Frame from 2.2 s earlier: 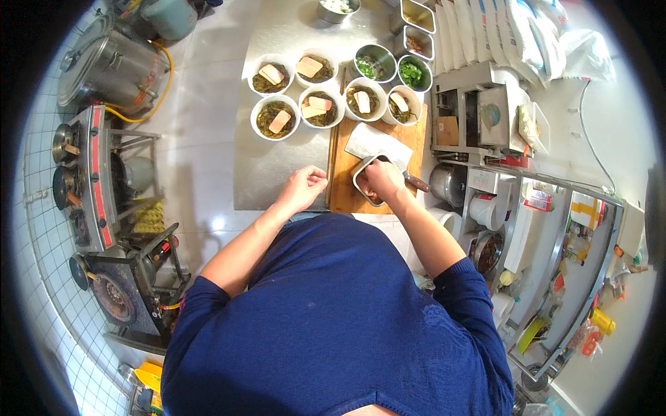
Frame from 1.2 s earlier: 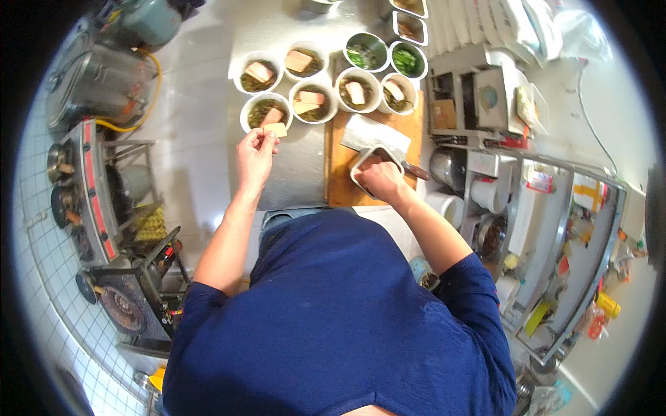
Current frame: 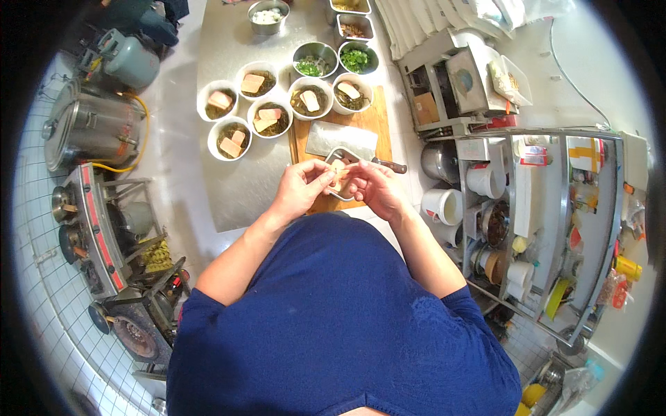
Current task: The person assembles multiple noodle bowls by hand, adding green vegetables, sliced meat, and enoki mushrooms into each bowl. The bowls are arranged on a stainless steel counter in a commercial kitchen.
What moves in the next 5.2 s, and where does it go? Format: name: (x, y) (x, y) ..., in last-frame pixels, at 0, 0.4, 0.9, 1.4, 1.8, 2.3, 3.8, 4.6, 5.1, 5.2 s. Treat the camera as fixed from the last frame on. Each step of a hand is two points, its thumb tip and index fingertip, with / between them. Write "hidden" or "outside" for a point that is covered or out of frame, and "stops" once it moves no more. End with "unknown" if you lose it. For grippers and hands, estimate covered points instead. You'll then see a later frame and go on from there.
square steel container of luncheon meat: (344, 173) (344, 173) (338, 176) (333, 49) (310, 29) (318, 28) stops
round steel bowl of quail eggs: (268, 17) (268, 17) (268, 17) (268, 17) (268, 17) (266, 14) (309, 5) stops
cleaver with dark wooden handle: (346, 141) (346, 141) (346, 141) (346, 141) (346, 141) (346, 141) (343, 142) (337, 157) stops
left hand: (333, 175)/(335, 173) (446, 304)/(443, 297) (395, 235)/(397, 213) (241, 189)/(238, 182) (210, 176)/(208, 169) (206, 185)/(204, 179) (255, 256)/(234, 249) (242, 324)/(229, 323) (195, 345)/(190, 349) (189, 356)/(184, 361)
right hand: (362, 164)/(349, 169) (382, 169)/(376, 175) (357, 171)/(360, 171) (357, 63)/(358, 70) (328, 33)/(334, 41) (274, 34)/(278, 29) (362, 170)/(361, 156) (314, 198)/(314, 175) (222, 186)/(218, 177) (195, 202)/(191, 194)

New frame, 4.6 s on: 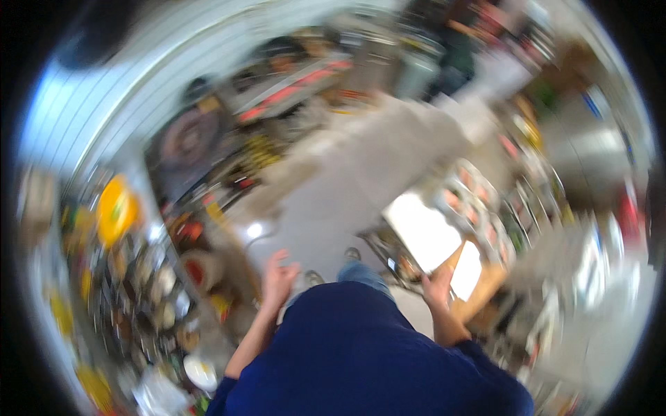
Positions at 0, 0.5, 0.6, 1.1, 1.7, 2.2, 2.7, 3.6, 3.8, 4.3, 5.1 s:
cleaver with dark wooden handle: (465, 270) (465, 270) (465, 270) (465, 270) (465, 270) (465, 270) (465, 270) (465, 270) (465, 270) (469, 287) (512, 268)
large bunch of enoki mushrooms: hidden (123, 211) (123, 211) (123, 211) (135, 214) (112, 219) (125, 165) (446, 269) (457, 259) (464, 261) (471, 270)
left hand: (299, 265)/(289, 251) (245, 215)/(230, 210) (224, 210)/(209, 204) (134, 208)/(126, 210) (136, 210)/(135, 212) (106, 215)/(109, 206) (117, 166)/(127, 145) (455, 267)/(459, 271) (465, 257)/(466, 260) (472, 256)/(472, 257) (476, 268)/(477, 269)
right hand: (429, 274)/(443, 265) (408, 202)/(409, 196) (388, 184)/(388, 178) (316, 166)/(317, 164) (329, 197)/(333, 197) (341, 228)/(345, 229) (371, 277)/(371, 276) (449, 275)/(453, 276) (460, 281)/(460, 288) (441, 311)/(452, 299) (482, 274)/(479, 277)

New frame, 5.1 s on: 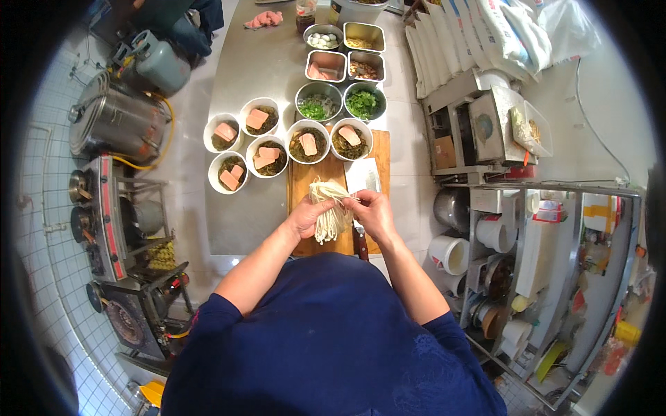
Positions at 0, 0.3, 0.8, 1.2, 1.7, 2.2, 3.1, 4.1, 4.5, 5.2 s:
large bunch of enoki mushrooms: (328, 209) (327, 203) (326, 205) (314, 207) (314, 216) (314, 212) (319, 207) (311, 219) (311, 216) (311, 208)
small tuft of enoki mushrooms: hidden hidden (339, 188) (365, 181) (353, 138) stops
left hand: (332, 199)/(339, 192) (331, 194)/(343, 183) (332, 195)/(340, 188) (318, 193)/(323, 189) (322, 204)/(326, 200) (320, 200)/(324, 196) (324, 192)/(332, 187) (317, 206)/(322, 199) (314, 198)/(322, 195) (304, 190)/(322, 183)
right hand: (343, 201)/(345, 204) (334, 203)/(339, 197) (338, 198)/(340, 196) (357, 182)/(357, 186) (353, 139)/(360, 139) (346, 132)/(357, 137) (330, 196)/(332, 192) (352, 137)/(359, 139) (352, 131)/(357, 130) (319, 198)/(328, 188)

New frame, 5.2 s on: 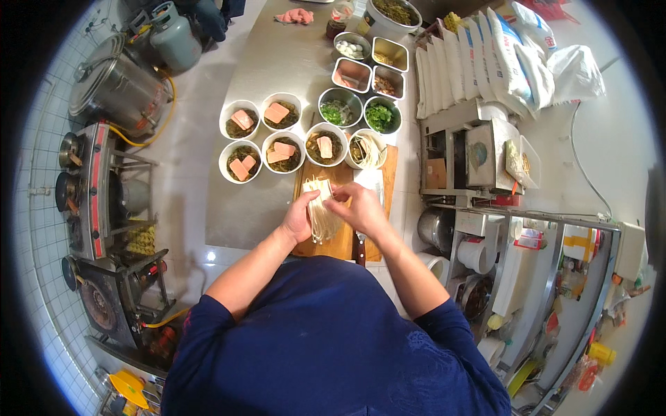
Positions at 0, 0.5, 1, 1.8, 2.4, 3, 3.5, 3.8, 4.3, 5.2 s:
large bunch of enoki mushrooms: (321, 209) (322, 212) (327, 213) (328, 214) (310, 214) (302, 220) (298, 220) (300, 223) (306, 221) (308, 232)
small tuft of enoki mushrooms: hidden (347, 196) (345, 196) (344, 200) (364, 192) (330, 141) (335, 140) (331, 139) (325, 145) (331, 146)
left hand: (316, 190)/(333, 186) (329, 196)/(340, 194) (334, 200)/(342, 194) (336, 203)/(343, 198) (318, 199)/(325, 198) (313, 208)/(319, 209) (309, 208)/(316, 208) (313, 212)/(319, 213) (315, 210)/(322, 208) (311, 216)/(316, 210)
right hand: (331, 200)/(339, 192) (350, 202)/(352, 205) (344, 201)/(346, 205) (338, 210)/(342, 207) (360, 188)/(360, 189) (334, 148)/(336, 151) (338, 153)/(348, 144) (335, 148)/(335, 144) (340, 140)/(334, 132) (340, 135)/(337, 129)

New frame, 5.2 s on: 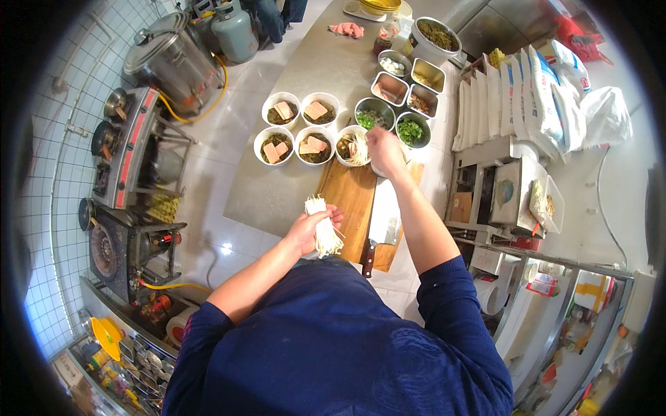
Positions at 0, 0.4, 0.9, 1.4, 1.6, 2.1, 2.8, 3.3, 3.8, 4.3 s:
large bunch of enoki mushrooms: (323, 226) (336, 208) (349, 220) (342, 214) (347, 212) (343, 209) (347, 214) (339, 213) (331, 211) (294, 211)
small tuft of enoki mushrooms: hidden hidden hidden hidden hidden (365, 201) (367, 204) (368, 208) (369, 204) (342, 136)
left hand: (329, 211)/(335, 207) (336, 191)/(351, 192) (359, 213)/(367, 209) (350, 203)/(360, 202) (353, 204)/(364, 203) (353, 200)/(362, 196) (355, 205)/(361, 201) (350, 203)/(355, 200) (339, 198)/(344, 198) (299, 198)/(305, 199)
right hand: (371, 140)/(368, 136) (339, 206)/(350, 201) (356, 216)/(362, 218) (364, 211)/(365, 219) (352, 210)/(357, 209) (369, 207)/(365, 207) (359, 209)/(358, 206) (359, 211)/(359, 212) (360, 207)/(359, 209) (340, 134)/(338, 139)

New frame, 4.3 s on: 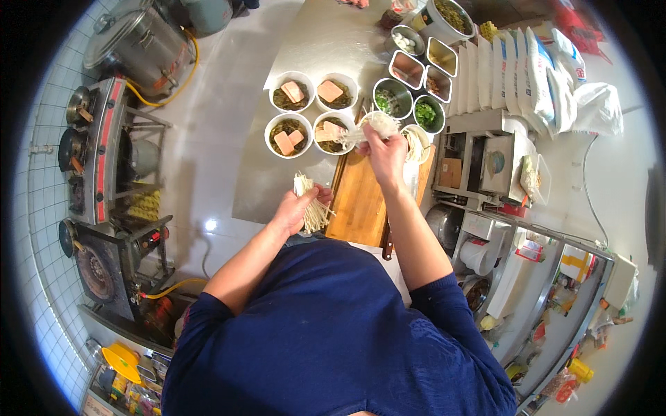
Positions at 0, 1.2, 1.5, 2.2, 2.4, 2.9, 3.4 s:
large bunch of enoki mushrooms: (311, 203) (316, 205) (328, 202) (360, 209) (362, 210) (371, 205) (377, 203)
small tuft of enoki mushrooms: (373, 127) (341, 135) stops
left hand: (316, 188)/(321, 188) (322, 191)/(329, 190) (325, 183)/(339, 182) (369, 202)/(370, 195) (369, 200)/(372, 196) (379, 198)/(383, 191) (384, 197)/(390, 192)
right hand: (367, 123)/(363, 128) (351, 129)/(352, 132) (365, 127)/(359, 125) (374, 206)/(375, 205) (384, 204)/(382, 206) (381, 206)/(385, 207) (388, 205)/(389, 203)

